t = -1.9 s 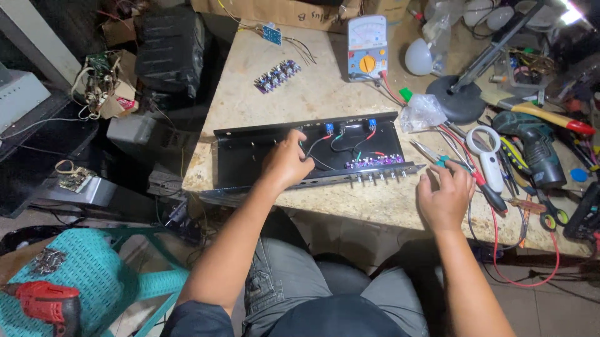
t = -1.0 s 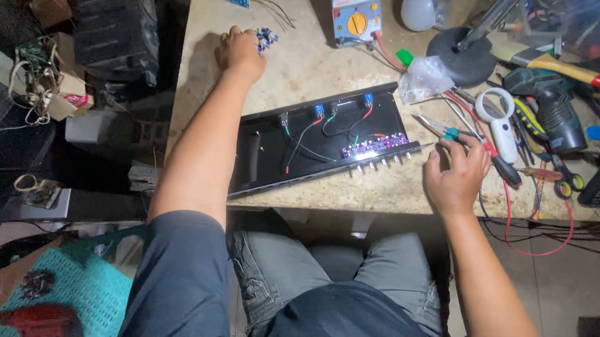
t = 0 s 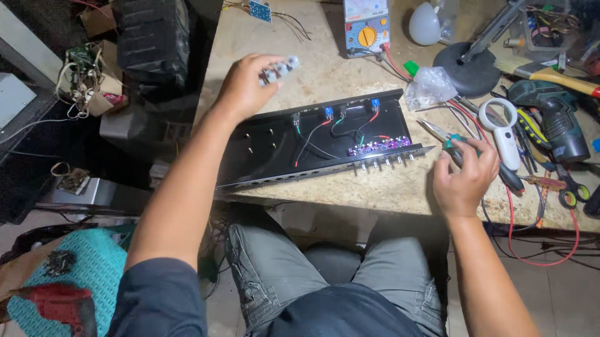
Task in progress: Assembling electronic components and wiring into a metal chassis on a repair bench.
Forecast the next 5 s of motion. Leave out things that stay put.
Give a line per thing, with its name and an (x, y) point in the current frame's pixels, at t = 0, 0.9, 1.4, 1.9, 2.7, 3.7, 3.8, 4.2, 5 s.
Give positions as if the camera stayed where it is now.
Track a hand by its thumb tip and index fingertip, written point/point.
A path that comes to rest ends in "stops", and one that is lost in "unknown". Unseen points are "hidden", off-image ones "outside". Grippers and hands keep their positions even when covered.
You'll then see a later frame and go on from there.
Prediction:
purple circuit board with potentiometers: (273, 73) (285, 143) (278, 158) (277, 162) (279, 168) (291, 166) stops
left hand: (279, 86)/(282, 61) (264, 187)/(257, 154) (256, 160)/(255, 143) (259, 164)/(262, 154) (266, 172)/(267, 163) (280, 179)/(286, 167) stops
right hand: (447, 153)/(453, 142) (304, 139)/(301, 138) (300, 159)/(295, 151) (296, 158)/(293, 152) (300, 163)/(295, 158) (308, 178)/(305, 170) (314, 177)/(307, 168) (320, 177)/(310, 164) (320, 174)/(305, 160)

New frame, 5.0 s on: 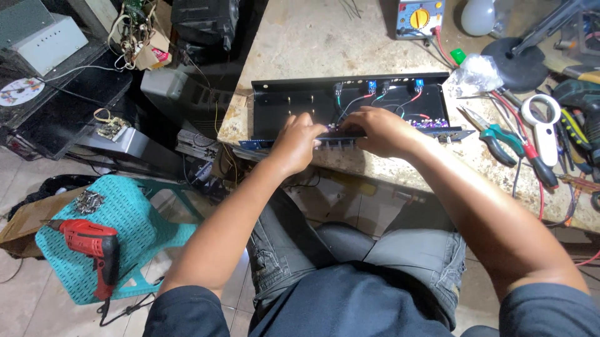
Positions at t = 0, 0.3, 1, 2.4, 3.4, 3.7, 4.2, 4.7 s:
black metal chassis with blue front panel: (350, 110) (349, 111) (331, 108) stops
small clear plastic bag of hardware: (473, 75) (473, 75) (473, 75) (471, 86) (521, 83) (521, 83) (521, 83) (514, 84)
translucent white plastic bowl: (478, 17) (478, 17) (478, 17) hidden (465, 22) (457, 42) (481, 74) (449, 115)
bunch of small metal washers and nuts: hidden hidden hidden hidden hidden hidden (485, 69) (447, 120)
left hand: (318, 142)/(322, 136) (319, 144)/(324, 137) (316, 143)/(322, 129) (424, 149)/(423, 142) (424, 149)/(420, 146) stops
right hand: (359, 143)/(347, 128) (388, 143)/(384, 121) (379, 112)/(377, 110) (464, 110)/(465, 101) (467, 34)/(476, 25) (467, 58)/(476, 53) (499, 94)/(491, 96) (502, 107)/(519, 84)

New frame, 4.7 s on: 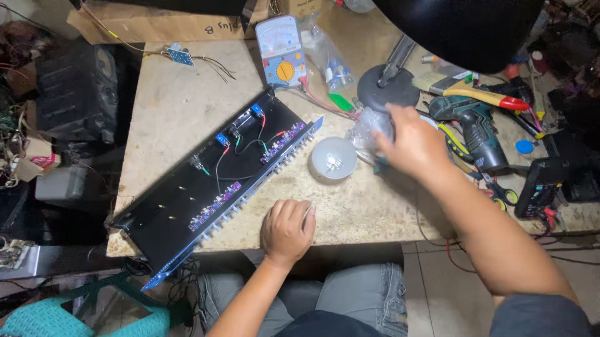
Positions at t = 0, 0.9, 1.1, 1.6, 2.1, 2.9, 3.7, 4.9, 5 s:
translucent white plastic bowl: (334, 158) (334, 158) (334, 158) (333, 165) (335, 169) (334, 162) (341, 161) (312, 185) (311, 186)
bunch of small metal washers and nuts: (334, 164) (334, 164) (334, 164) (334, 164) (332, 171) (352, 163) hidden hidden hidden
left hand: (313, 210)/(310, 205) (311, 212)/(309, 206) (311, 211)/(309, 205) (342, 193)/(320, 157) (345, 190)/(326, 160) (325, 177)/(329, 162) (330, 180)/(345, 167) (310, 207)/(301, 170) (312, 207)/(302, 171)
right hand: (374, 143)/(384, 117) (379, 123)/(382, 108) (350, 158)/(351, 151) (340, 173)/(342, 168) (341, 161)/(341, 159) (356, 159)/(355, 158) (355, 165)/(353, 164) (322, 204)/(317, 191) (321, 205)/(319, 196)

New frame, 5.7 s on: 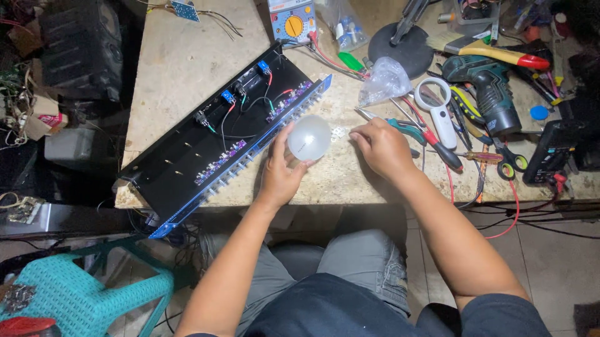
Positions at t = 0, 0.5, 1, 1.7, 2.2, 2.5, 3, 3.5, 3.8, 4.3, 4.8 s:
translucent white plastic bowl: (308, 139) (305, 135) (306, 134) (306, 130) (352, 94) (348, 94) (343, 96) stops
left hand: (311, 163)/(290, 125) (310, 159)/(284, 123) (312, 160)/(284, 122) (314, 153)/(282, 116) (360, 113)/(330, 80) (349, 111)/(328, 84) (308, 140)/(301, 124) (298, 154)/(297, 144) (298, 155)/(296, 144) (289, 152)/(292, 140) (224, 167)/(223, 154)
right hand: (353, 139)/(353, 134) (335, 143)/(337, 140) (350, 138)/(348, 134) (376, 150)/(375, 144) (354, 165)/(356, 153) (320, 168)/(337, 135) (311, 170)/(316, 145) (329, 175)/(345, 151) (303, 175)/(322, 145) (315, 169)/(318, 148) (336, 159)/(337, 154)

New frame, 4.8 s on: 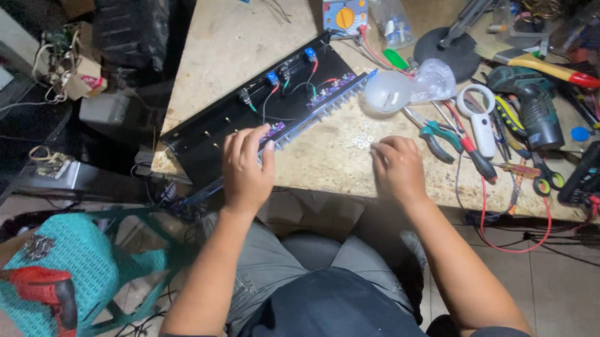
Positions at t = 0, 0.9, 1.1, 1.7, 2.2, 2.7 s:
black metal chassis with blue front panel: (265, 117) (263, 117) (262, 117) (261, 119) (257, 105) (248, 104)
left hand: (270, 144)/(271, 130) (246, 163)/(245, 153) (248, 161)/(245, 152) (241, 158)/(238, 154) (209, 124)/(212, 132) (197, 119)/(204, 125)
right hand: (372, 153)/(373, 149) (379, 158)/(380, 155) (381, 157)/(381, 153) (383, 155)/(382, 152) (372, 144)/(370, 141) (220, 109)/(215, 112)

